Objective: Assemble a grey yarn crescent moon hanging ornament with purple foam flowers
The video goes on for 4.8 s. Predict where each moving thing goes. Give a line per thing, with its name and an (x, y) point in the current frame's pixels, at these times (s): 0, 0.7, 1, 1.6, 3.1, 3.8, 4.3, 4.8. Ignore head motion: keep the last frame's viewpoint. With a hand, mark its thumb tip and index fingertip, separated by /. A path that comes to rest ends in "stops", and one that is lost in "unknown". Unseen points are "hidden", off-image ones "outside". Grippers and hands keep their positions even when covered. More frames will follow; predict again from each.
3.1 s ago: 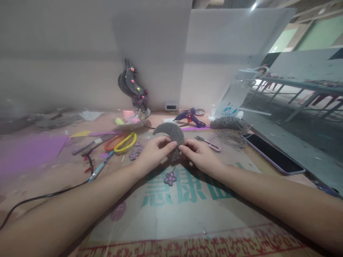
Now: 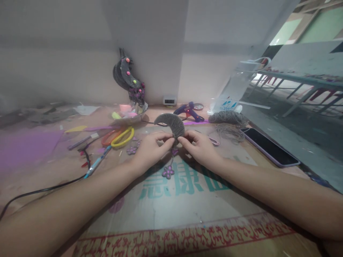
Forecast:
grey yarn crescent moon with purple flower charm: (176, 124) (177, 124) (179, 120) (177, 122) (180, 119) (176, 118) (167, 115) (165, 114)
left hand: (173, 140)/(175, 143) (170, 140)/(176, 141) (174, 141)/(175, 140) (174, 140)/(174, 140) (152, 129)/(152, 135) (170, 129)/(172, 134) (168, 122)/(167, 134) (164, 120)/(165, 133)
right hand: (179, 139)/(182, 145) (180, 139)/(182, 144) (182, 135)/(184, 141) (180, 137)/(181, 141) (183, 132)/(187, 140) (174, 143)/(171, 149) (168, 159)/(171, 157) (174, 144)/(173, 156)

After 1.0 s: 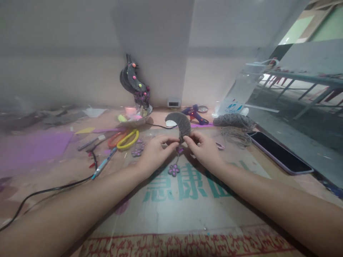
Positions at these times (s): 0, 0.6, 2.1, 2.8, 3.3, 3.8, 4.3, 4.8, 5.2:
grey yarn crescent moon with purple flower charm: (183, 122) (181, 124) (184, 122) (180, 121) (171, 118) (169, 117) (170, 117) (178, 127) (178, 126)
left hand: (178, 143)/(179, 142) (178, 143)/(178, 142) (156, 131)/(156, 137) (174, 132)/(176, 136) (172, 125)/(171, 137) (168, 123)/(169, 136) (170, 124)/(170, 138) (178, 135)/(175, 148) (180, 141)/(181, 142)
right hand: (186, 137)/(188, 144) (184, 140)/(185, 144) (187, 134)/(191, 143) (178, 146)/(175, 152) (172, 161)/(175, 160) (178, 147)/(177, 159) (183, 141)/(178, 141) (179, 147)/(179, 148) (183, 143)/(180, 145)

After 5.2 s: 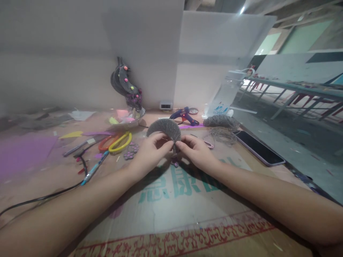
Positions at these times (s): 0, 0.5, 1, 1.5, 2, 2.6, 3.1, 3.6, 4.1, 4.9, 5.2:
grey yarn crescent moon with purple flower charm: (171, 128) (170, 129) (172, 127) (163, 135) (160, 135) (163, 134) (163, 134) (164, 134) (165, 135) (170, 135) (176, 131)
pink thread snips: (206, 143) (206, 143) (206, 143) (206, 143) (198, 140) (186, 130) (176, 150) (177, 151) (176, 150) (191, 140) (191, 143)
left hand: (173, 142)/(174, 143) (173, 141)/(173, 145) (167, 131)/(171, 142) (167, 133)/(165, 151) (160, 129)/(167, 138) (164, 130)/(163, 148) (164, 131)/(164, 149) (164, 133)/(164, 149) (165, 133)/(163, 150) (170, 136)/(163, 151) (172, 138)/(169, 150)
right hand: (176, 144)/(174, 146) (175, 145)/(173, 148) (175, 144)/(175, 146) (172, 148)/(170, 147) (198, 141)/(200, 138) (192, 130)/(187, 125) (179, 151)/(175, 144) (177, 152)/(175, 146) (177, 153)/(177, 148) (179, 143)/(181, 145) (180, 145)/(182, 150)

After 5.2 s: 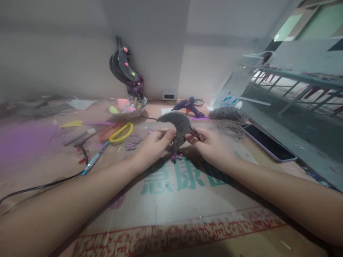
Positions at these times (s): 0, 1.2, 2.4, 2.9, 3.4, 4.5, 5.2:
grey yarn crescent moon with purple flower charm: (181, 122) (191, 103) (192, 105) (214, 95) (178, 128) (173, 136) (173, 134)
pink thread snips: (198, 135) (214, 119) (217, 109) (253, 96) (192, 127) (196, 128) (196, 128)
left hand: (177, 129)/(173, 142) (177, 135)/(181, 140) (180, 141)/(181, 149) (167, 130)/(171, 130) (164, 133)/(168, 121) (166, 141)/(177, 133) (164, 136)/(171, 135)
right hand: (185, 137)/(187, 142) (194, 120)/(194, 125) (197, 118)/(201, 129) (215, 120)/(227, 134) (183, 132)/(186, 137) (180, 150)/(169, 144) (184, 149)/(172, 148)

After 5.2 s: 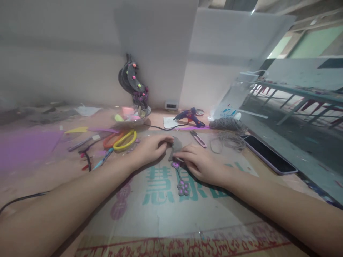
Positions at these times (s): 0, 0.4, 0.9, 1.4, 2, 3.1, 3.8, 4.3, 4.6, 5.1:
grey yarn crescent moon with purple flower charm: (176, 144) (176, 144) (176, 144) (176, 144) (176, 144) (176, 144) (176, 144) (175, 142) (175, 136) (176, 137)
left hand: (166, 144)/(173, 144) (169, 144)/(172, 145) (173, 148)/(175, 149) (172, 149)/(175, 150) (171, 142)/(168, 144) (164, 139)/(170, 137) (165, 143)/(170, 139) (167, 144)/(170, 142) (169, 145)/(174, 143) (168, 146)/(173, 144)
right hand: (186, 159)/(174, 157) (185, 156)/(177, 154) (183, 159)/(175, 159) (183, 158)/(173, 154) (183, 159)/(173, 158) (184, 155)/(174, 150) (183, 155)/(173, 149) (187, 153)/(175, 143) (187, 151)/(181, 134) (210, 183)/(196, 159)

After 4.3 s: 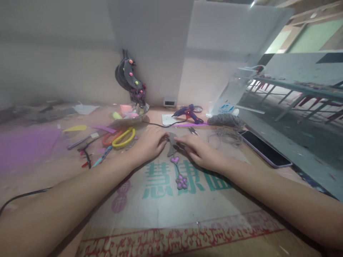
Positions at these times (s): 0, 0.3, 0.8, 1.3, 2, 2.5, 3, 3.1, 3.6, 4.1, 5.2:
grey yarn crescent moon with purple flower charm: (173, 138) (173, 132) (174, 134) (174, 134) (174, 134) (174, 134) (174, 134) (174, 134) (175, 129) (193, 90) (217, 72)
pink thread snips: (194, 132) (195, 133) (202, 133) stops
left hand: (166, 141)/(168, 139) (167, 142)/(172, 140) (166, 142)/(172, 141) (166, 142)/(172, 141) (167, 149)/(174, 151) (166, 141)/(172, 134) (169, 141)/(169, 137) (168, 140)/(166, 139) (169, 130)/(170, 128) (181, 91)/(179, 87) (214, 117)/(211, 124)
right hand: (185, 148)/(173, 140) (185, 147)/(179, 130) (208, 177)/(194, 155) (207, 179)/(195, 156) (187, 147)/(183, 147) (191, 143)/(184, 139) (184, 146)/(184, 143) (183, 148)/(184, 145) (185, 148)/(183, 146) (207, 104)/(195, 113) (219, 93)/(217, 103)

